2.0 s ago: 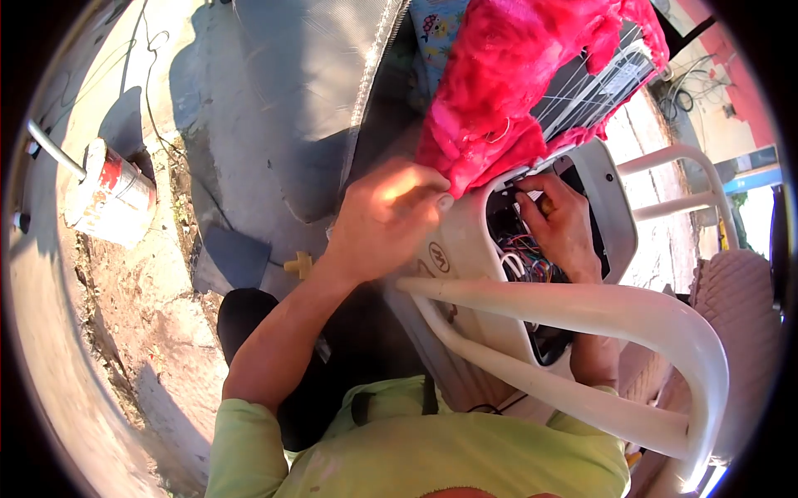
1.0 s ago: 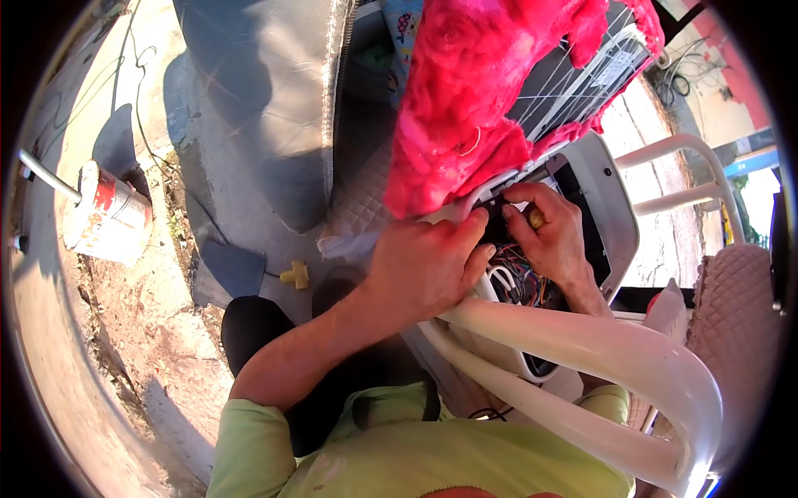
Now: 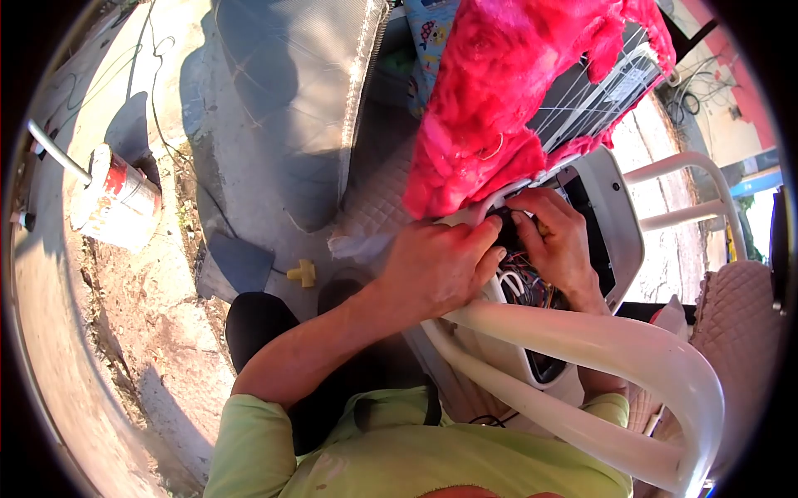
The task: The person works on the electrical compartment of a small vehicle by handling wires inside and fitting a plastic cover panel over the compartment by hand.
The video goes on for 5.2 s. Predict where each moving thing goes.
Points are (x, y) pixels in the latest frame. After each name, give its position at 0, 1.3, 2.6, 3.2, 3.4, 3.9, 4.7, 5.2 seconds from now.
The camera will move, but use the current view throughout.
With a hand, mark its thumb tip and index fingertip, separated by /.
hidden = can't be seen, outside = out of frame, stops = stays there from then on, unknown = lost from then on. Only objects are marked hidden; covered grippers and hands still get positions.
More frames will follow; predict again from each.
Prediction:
left hand: (493, 257)/(493, 227) (491, 264)/(479, 244) (492, 256)/(493, 227) (495, 255)/(494, 227) (491, 256)/(485, 233) (491, 263)/(477, 244) stops

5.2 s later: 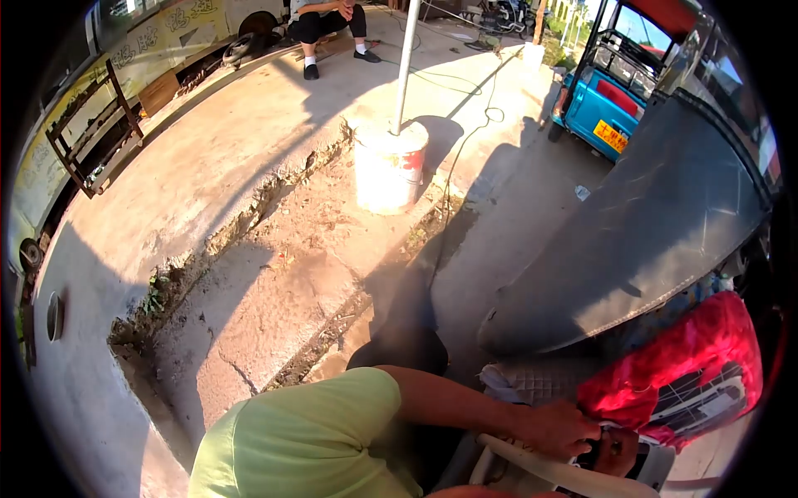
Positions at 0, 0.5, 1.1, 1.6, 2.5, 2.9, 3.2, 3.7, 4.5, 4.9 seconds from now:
left hand: (581, 451)/(583, 439) (579, 451)/(584, 438) (588, 449)/(598, 437) (586, 450)/(599, 437) (601, 284)/(548, 183) (589, 272)/(528, 172) (584, 278)/(525, 169) (560, 238)/(495, 157) (529, 226)/(473, 144) (548, 248)/(491, 154)

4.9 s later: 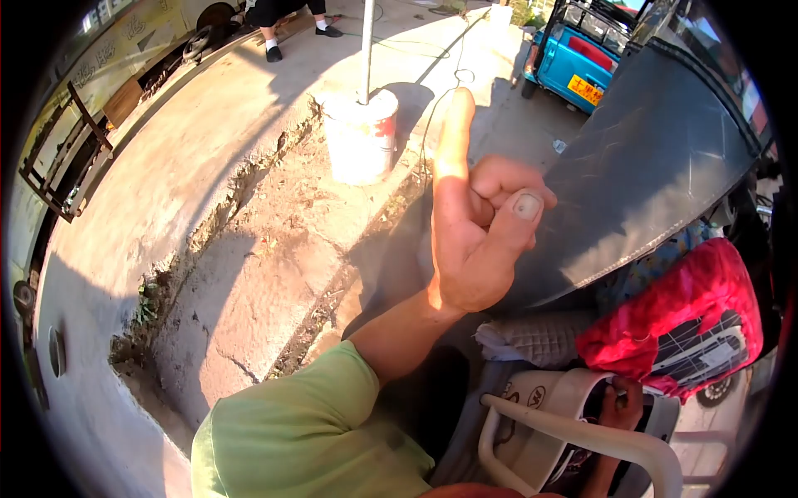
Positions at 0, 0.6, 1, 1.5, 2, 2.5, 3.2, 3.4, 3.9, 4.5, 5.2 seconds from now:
left hand: (525, 192)/(455, 103) (513, 215)/(460, 113) (494, 237)/(413, 109) (604, 367)/(644, 306) (606, 413)/(632, 391) (600, 410)/(618, 391) (601, 407)/(622, 389) (601, 407)/(623, 390) (603, 400)/(611, 383) (600, 390)/(603, 375) (595, 392)/(617, 378)

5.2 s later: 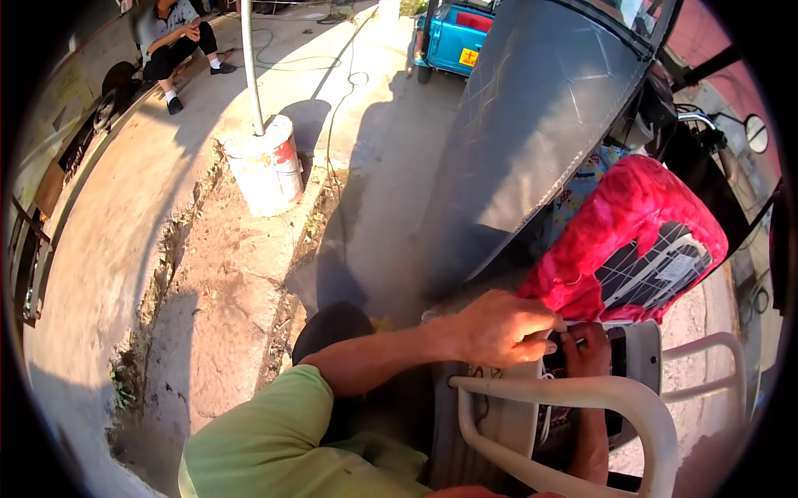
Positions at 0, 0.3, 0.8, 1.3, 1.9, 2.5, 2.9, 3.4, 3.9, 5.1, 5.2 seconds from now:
yellow-handled screwdriver: (582, 345) (582, 342) (582, 345) (603, 346) (632, 347) (619, 333) (617, 329) (618, 322) (617, 319) (614, 321) (611, 323)
left hand: (539, 347)/(559, 327) (539, 347)/(555, 326) (542, 351)/(561, 333) (543, 358)/(523, 211) (528, 369)/(548, 351) stops
right hand: (568, 340)/(574, 335) (566, 338)/(574, 334) (569, 339)/(575, 335) (567, 341)/(576, 339) (677, 307)/(671, 298) (687, 313)/(679, 300) (682, 311)/(672, 298) (652, 312)/(651, 282) (647, 318)/(650, 278) (646, 308)/(658, 273) (645, 310)/(655, 275)

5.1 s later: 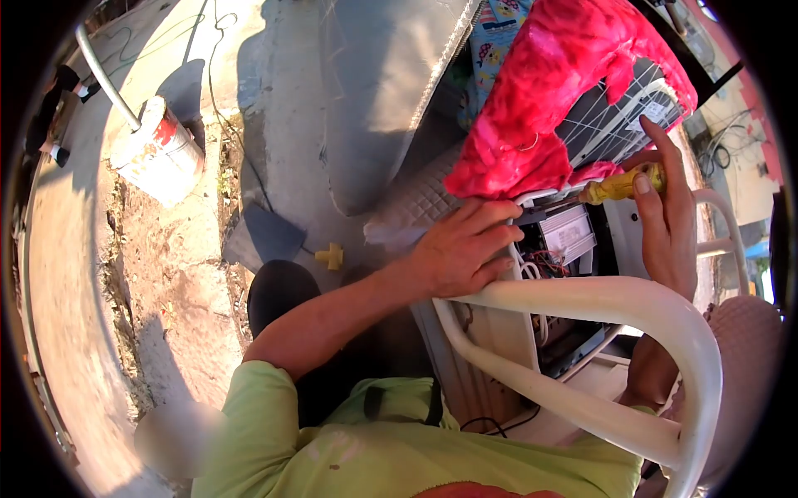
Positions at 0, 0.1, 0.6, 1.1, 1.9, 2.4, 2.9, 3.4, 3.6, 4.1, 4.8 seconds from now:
right hand: (641, 172)/(643, 125) (642, 176)/(643, 128) (634, 172)/(633, 140) (631, 184)/(630, 157) (650, 164)/(635, 155) (639, 183)/(634, 151) (639, 189)/(627, 173) (652, 150)/(639, 126) (657, 151)/(640, 126) (667, 162)/(648, 144) (668, 156)/(648, 143)

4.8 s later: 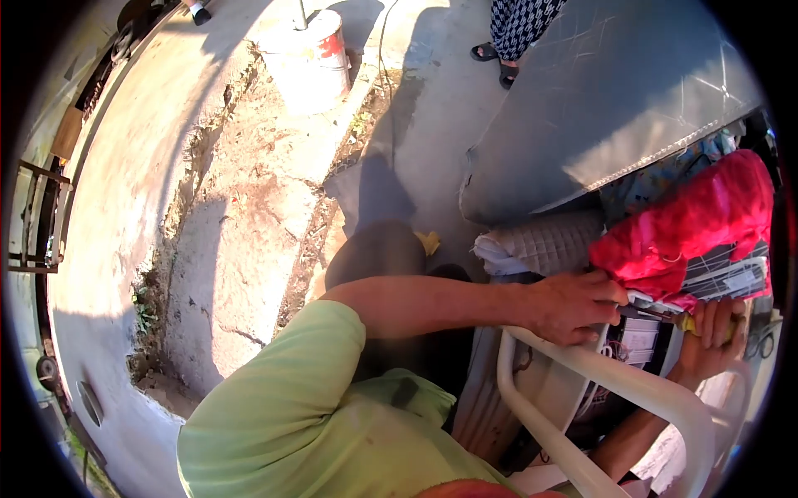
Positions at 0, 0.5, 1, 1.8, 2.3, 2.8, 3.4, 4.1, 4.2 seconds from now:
yellow-handled screwdriver: (683, 321) (696, 324) (690, 316) (683, 316) (682, 318) (680, 324) (688, 321) (636, 327) (617, 335)
left hand: (588, 339)/(611, 322) (590, 335)/(618, 322) (589, 335)/(618, 321) (586, 339)/(614, 322) (585, 338)/(611, 323) (586, 337)/(612, 324) (585, 336)/(617, 323) (565, 328)/(575, 312) (540, 334)/(543, 325)
right hand: (743, 320)/(737, 304) (743, 320)/(738, 287) (747, 306)/(746, 281) (744, 303)/(739, 275) (742, 321)/(733, 299) (742, 324)/(730, 297) (744, 315)/(736, 295) (728, 334)/(712, 321) (720, 333)/(698, 319)

